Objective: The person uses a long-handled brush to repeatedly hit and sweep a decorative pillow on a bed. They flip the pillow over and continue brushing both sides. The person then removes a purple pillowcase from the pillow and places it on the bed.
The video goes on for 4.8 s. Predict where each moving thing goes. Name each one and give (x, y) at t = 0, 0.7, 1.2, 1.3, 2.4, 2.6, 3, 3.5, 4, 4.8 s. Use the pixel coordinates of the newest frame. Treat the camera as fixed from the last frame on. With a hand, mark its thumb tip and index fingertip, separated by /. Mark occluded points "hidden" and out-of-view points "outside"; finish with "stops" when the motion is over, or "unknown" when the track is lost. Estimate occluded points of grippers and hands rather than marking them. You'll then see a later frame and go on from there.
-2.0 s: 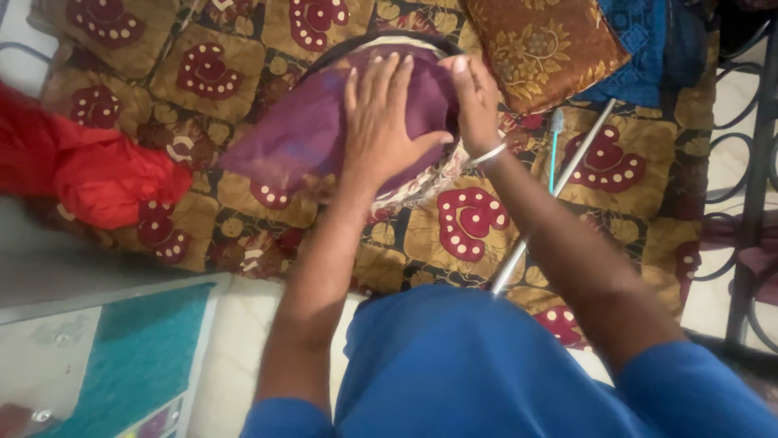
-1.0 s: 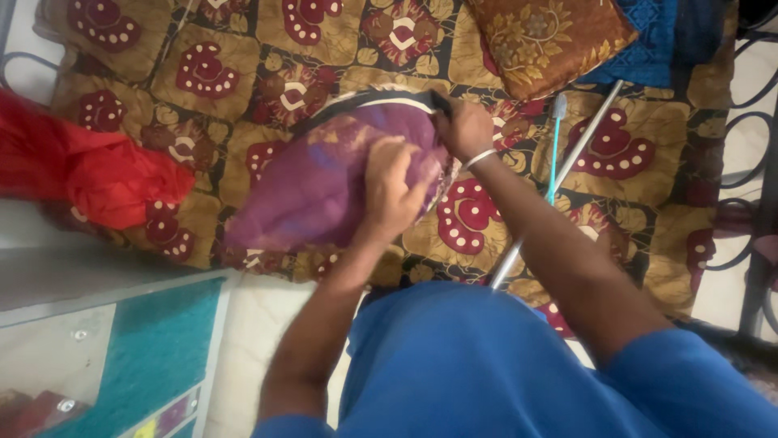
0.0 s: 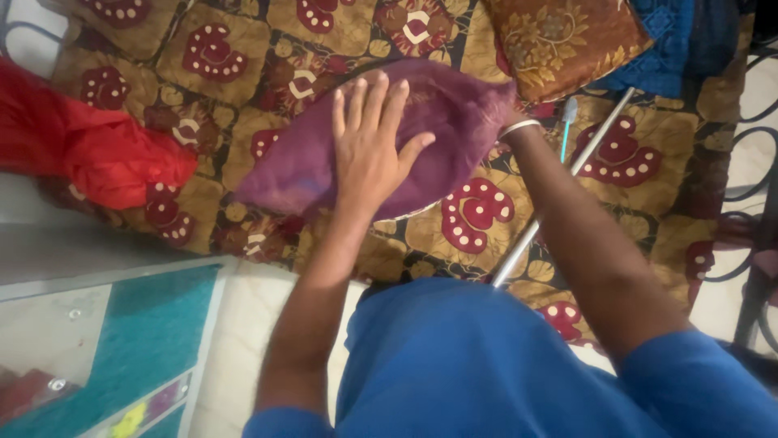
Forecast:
purple floral pillow: (383, 140) (419, 76) (517, 72) (529, 78) (579, 103) (566, 102) (581, 100) (570, 86) (508, 89) (406, 99)
cream patterned pillow cover with black border: (413, 213) (422, 169) (425, 177) (433, 179) (472, 157) (462, 156) (431, 129) (432, 169) (431, 187) (439, 179)
left hand: (433, 138)/(399, 86) (350, 70)/(320, 55) (380, 97)/(399, 77) (418, 116)/(421, 80) (480, 132)/(470, 102) (455, 144)/(445, 122) (487, 154)/(480, 85) (397, 138)/(402, 123) (386, 120)/(390, 109) (324, 104)/(278, 82)
right hand: (448, 88)/(432, 80) (472, 49)/(489, 13) (388, 109)/(405, 82) (417, 81)/(443, 70) (594, 80)/(615, 101) (615, 66)/(634, 87) (551, 81)/(558, 89) (444, 137)/(466, 75) (446, 108)/(454, 70) (492, 71)/(483, 98)

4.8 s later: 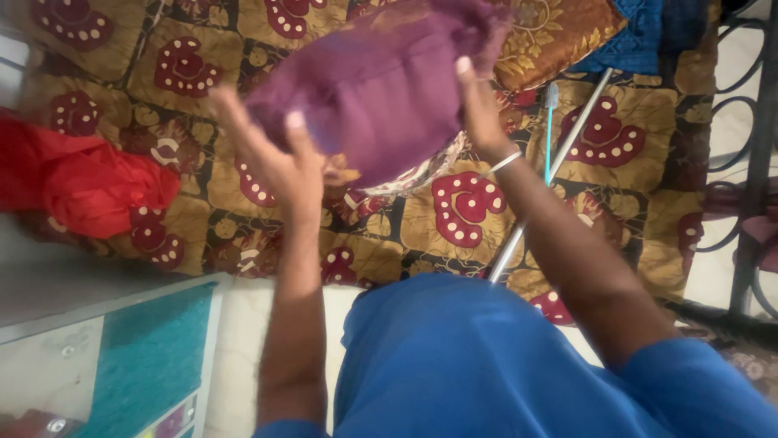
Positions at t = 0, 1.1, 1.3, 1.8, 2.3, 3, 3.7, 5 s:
purple floral pillow: (377, 97) (275, 183) (280, 179) (409, 136) (445, 80) (540, 86) (533, 83) (455, 84)
cream patterned pillow cover with black border: (419, 174) (389, 135) (410, 167) (406, 173) (401, 181) (438, 163) (434, 162) (431, 178)
left hand: (294, 110)/(245, 92) (311, 106)/(328, 141) (296, 98)/(312, 139) (327, 162)/(302, 135) (375, 93)/(340, 69) (428, 138)/(426, 114) (413, 150)/(417, 139) (352, 75)/(353, 68)
right hand: (459, 62)/(455, 90) (366, 105)/(377, 99) (394, 101)/(401, 99) (419, 103)/(423, 109) unknown

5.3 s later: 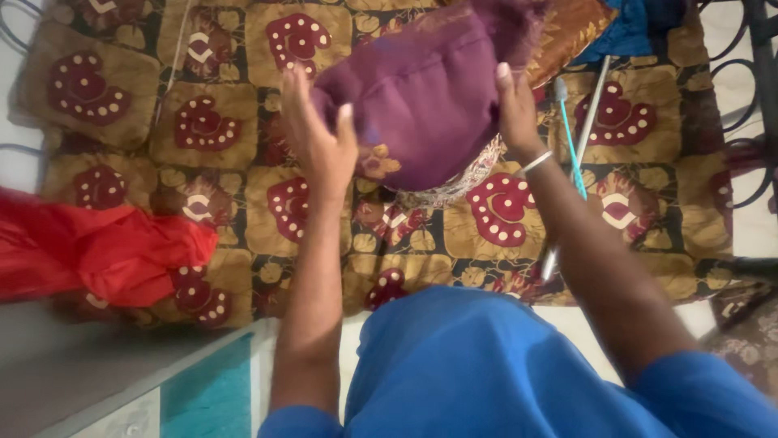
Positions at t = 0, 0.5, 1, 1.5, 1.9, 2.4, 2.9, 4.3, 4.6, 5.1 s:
purple floral pillow: (419, 97) (332, 146) (328, 177) (322, 195) (297, 185) (408, 96) (518, 78) (564, 96) (579, 106) (545, 99)
cream patterned pillow cover with black border: (459, 183) (456, 139) (445, 184) (428, 179) (430, 137) (435, 185) (433, 185) (446, 144) (452, 140) (407, 150)
left hand: (353, 104)/(308, 72) (455, 79)/(436, 60) (405, 102)/(407, 129) (316, 145)/(332, 161) (355, 108)/(358, 95) (412, 106)/(370, 57) (424, 91)/(411, 51) (452, 172)/(463, 157) (482, 184)/(489, 139) (490, 164)/(447, 107)
right hand: (502, 61)/(513, 52) (425, 141)/(428, 123) (430, 129)/(442, 126) (419, 134)/(428, 134) (378, 191)/(367, 120) (498, 78)/(499, 73) (450, 113)/(459, 60) (646, 41)/(660, 40) (625, 83)/(682, 60) (522, 111)/(576, 64)

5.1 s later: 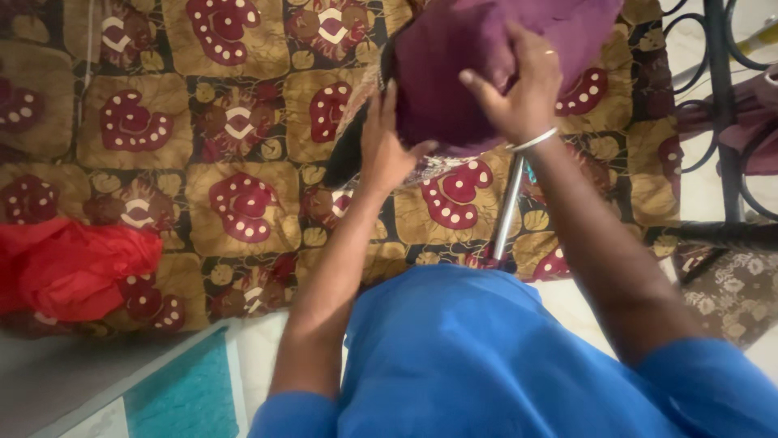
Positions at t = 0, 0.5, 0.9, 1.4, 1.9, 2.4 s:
purple floral pillow: (492, 67) (417, 66) (348, 111) (344, 112) (265, 101) (202, 98)
cream patterned pillow cover with black border: (362, 131) (378, 179) (432, 147) (439, 177) (396, 109) (311, 74)
left hand: (439, 142)/(387, 85) (314, 108)/(319, 103) (249, 168)/(267, 153) (267, 166)/(290, 162) (206, 136)/(163, 124) (341, 205)/(318, 185)
right hand: (463, 84)/(513, 29) (404, 109)/(406, 64) (412, 103)/(429, 51) (408, 92)/(422, 98) (352, 184)/(339, 128) (420, 198)/(416, 169)

